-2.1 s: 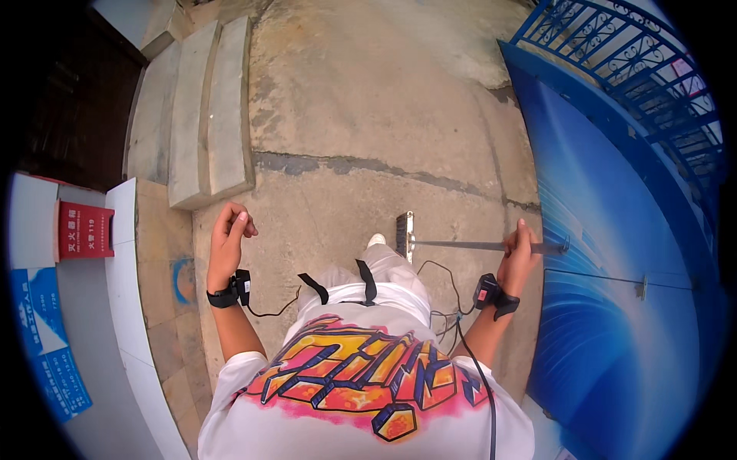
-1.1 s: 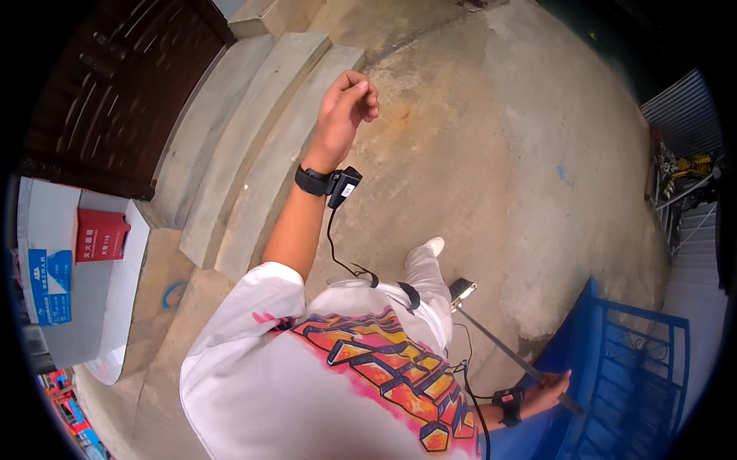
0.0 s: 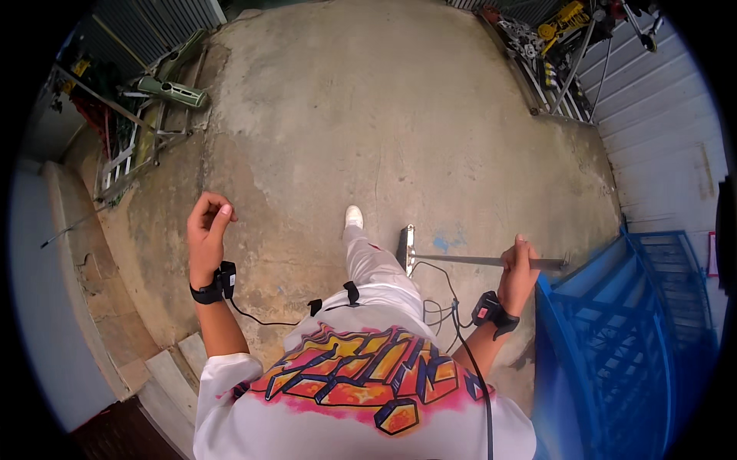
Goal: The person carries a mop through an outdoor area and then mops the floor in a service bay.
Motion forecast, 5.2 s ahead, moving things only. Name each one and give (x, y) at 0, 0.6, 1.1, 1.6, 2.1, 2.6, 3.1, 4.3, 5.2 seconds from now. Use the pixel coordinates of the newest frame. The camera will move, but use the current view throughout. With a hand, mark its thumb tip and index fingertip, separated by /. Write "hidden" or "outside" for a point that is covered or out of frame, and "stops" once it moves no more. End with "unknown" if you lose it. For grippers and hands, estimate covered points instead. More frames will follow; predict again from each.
grey string mop with metal handle: (466, 260) outside outside outside outside outside outside outside outside
left hand: (218, 207)/(222, 211) (204, 28)/(205, 32) outside outside outside outside outside outside outside
right hand: (520, 239)/(516, 262) outside outside outside outside outside outside outside outside

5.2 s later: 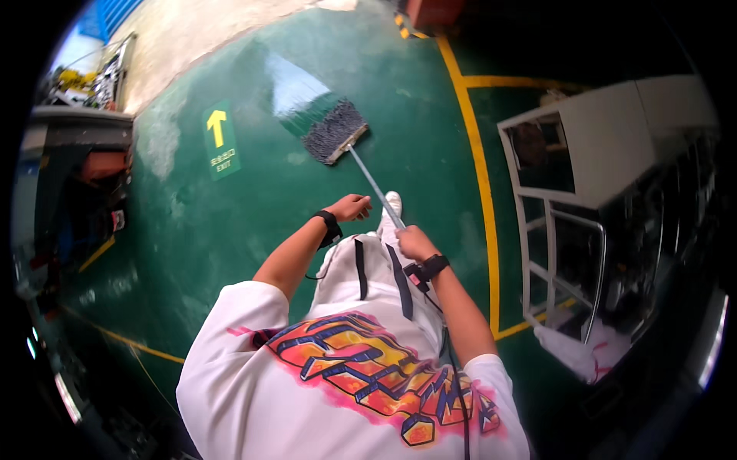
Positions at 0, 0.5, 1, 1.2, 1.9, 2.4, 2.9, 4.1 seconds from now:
grey string mop with metal handle: (368, 178) (361, 233) (375, 318) (386, 345) (385, 387) (404, 430) (415, 445) (536, 390)
left hand: (362, 195)/(363, 206) (375, 250)/(377, 258) (389, 335)/(391, 341) (399, 366)/(401, 370) (385, 398)/(383, 402) (381, 440)/(379, 440) (385, 441)/(384, 442) (516, 392)/(518, 389)
right hand: (400, 227)/(405, 239) (375, 303)/(377, 306) (390, 380)/(393, 385) (400, 414)/(400, 417) (379, 443)/(374, 446) outside outside (510, 416)/(507, 419)

